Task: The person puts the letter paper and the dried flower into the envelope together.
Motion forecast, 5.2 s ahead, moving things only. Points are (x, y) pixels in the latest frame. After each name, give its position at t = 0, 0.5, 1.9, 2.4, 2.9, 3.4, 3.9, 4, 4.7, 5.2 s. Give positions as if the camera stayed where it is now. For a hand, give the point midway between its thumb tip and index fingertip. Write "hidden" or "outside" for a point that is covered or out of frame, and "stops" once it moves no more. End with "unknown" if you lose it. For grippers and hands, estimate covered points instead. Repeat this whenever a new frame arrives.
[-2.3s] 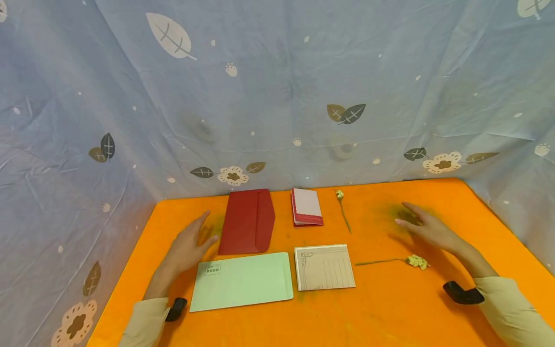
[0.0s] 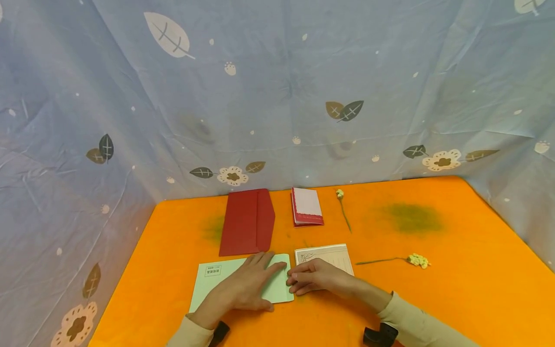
cream lined letter paper: (324, 262) (324, 262) (324, 262) (326, 269) (326, 268) (320, 263) (315, 271) (315, 273) (311, 274) (305, 274)
right hand: (292, 278) (287, 282) (335, 268) (341, 261) (343, 253) (345, 249) (338, 257) (339, 258) (329, 263) (323, 260)

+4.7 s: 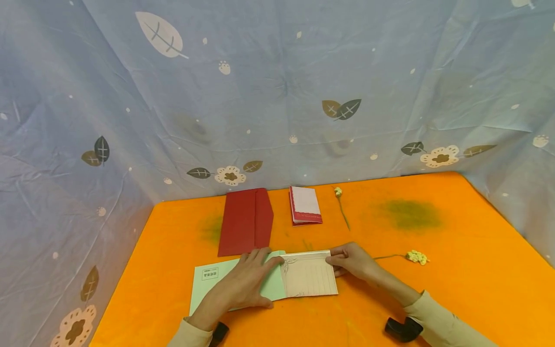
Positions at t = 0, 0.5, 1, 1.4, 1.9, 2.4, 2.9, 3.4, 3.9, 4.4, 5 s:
cream lined letter paper: (309, 274) (302, 274) (299, 275) (300, 275) (296, 275) (290, 275) (287, 276) hidden hidden hidden hidden
right hand: (328, 261) (322, 259) (321, 258) (327, 257) (318, 258) (305, 261) (296, 264) (287, 267) (292, 267) (344, 248) (399, 240)

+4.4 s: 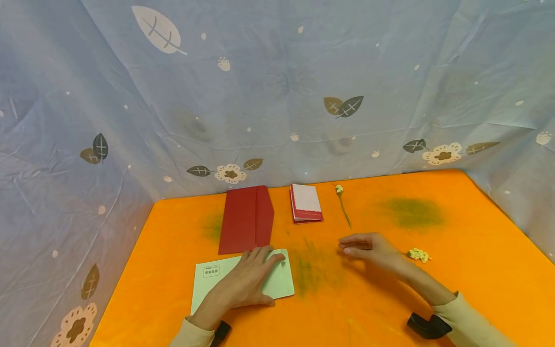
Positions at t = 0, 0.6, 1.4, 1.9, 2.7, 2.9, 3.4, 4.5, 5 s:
dried flower with large yellow head: (413, 254) (413, 254) (403, 255) (394, 252) (347, 253) (341, 255) (327, 259) (308, 262) (299, 262)
right hand: (345, 247) (400, 239) (414, 257) (405, 258) (359, 257) (353, 258) (337, 261) (314, 258) (303, 260)

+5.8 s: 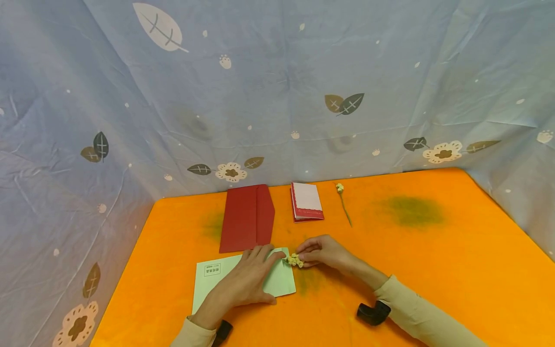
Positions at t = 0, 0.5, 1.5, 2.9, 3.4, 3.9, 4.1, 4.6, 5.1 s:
left hand: (283, 280) (284, 279) (283, 280) (284, 280) (287, 277) (261, 215) stops
right hand: (299, 256) (289, 257) (299, 258) (296, 251) (287, 236) (266, 223) (263, 223) (257, 222) (257, 222)

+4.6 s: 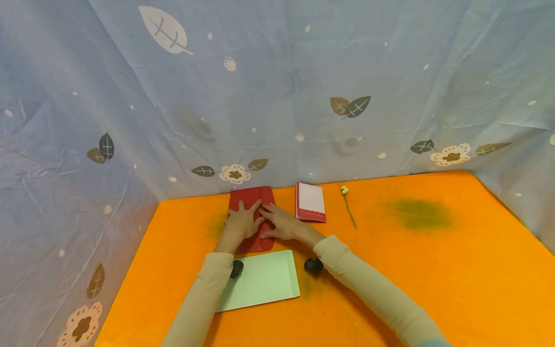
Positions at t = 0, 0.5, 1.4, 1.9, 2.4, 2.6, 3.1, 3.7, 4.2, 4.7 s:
pink and white folded letter paper: (310, 202) (310, 202) (310, 202) (310, 202) (311, 203) (310, 202) (310, 204) (303, 203) (289, 197) (275, 204)
right hand: (260, 224) (260, 223) (277, 216) (315, 194) (317, 193) (317, 193) (321, 200) (317, 201) (302, 198) (287, 205)

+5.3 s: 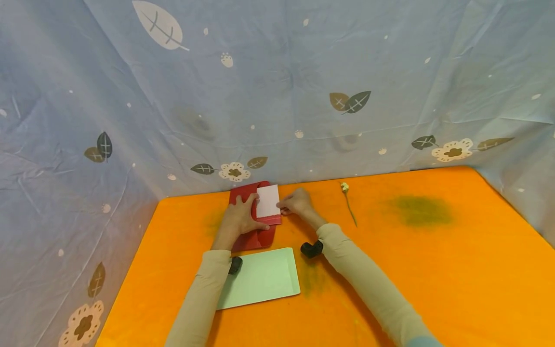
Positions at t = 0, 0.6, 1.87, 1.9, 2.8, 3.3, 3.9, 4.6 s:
pink and white folded letter paper: (269, 204) (267, 205) (259, 203) (259, 203) (257, 198) stops
right hand: (280, 206) (283, 197) (263, 201) (262, 200) (297, 189) (339, 185) (350, 196) (341, 194)

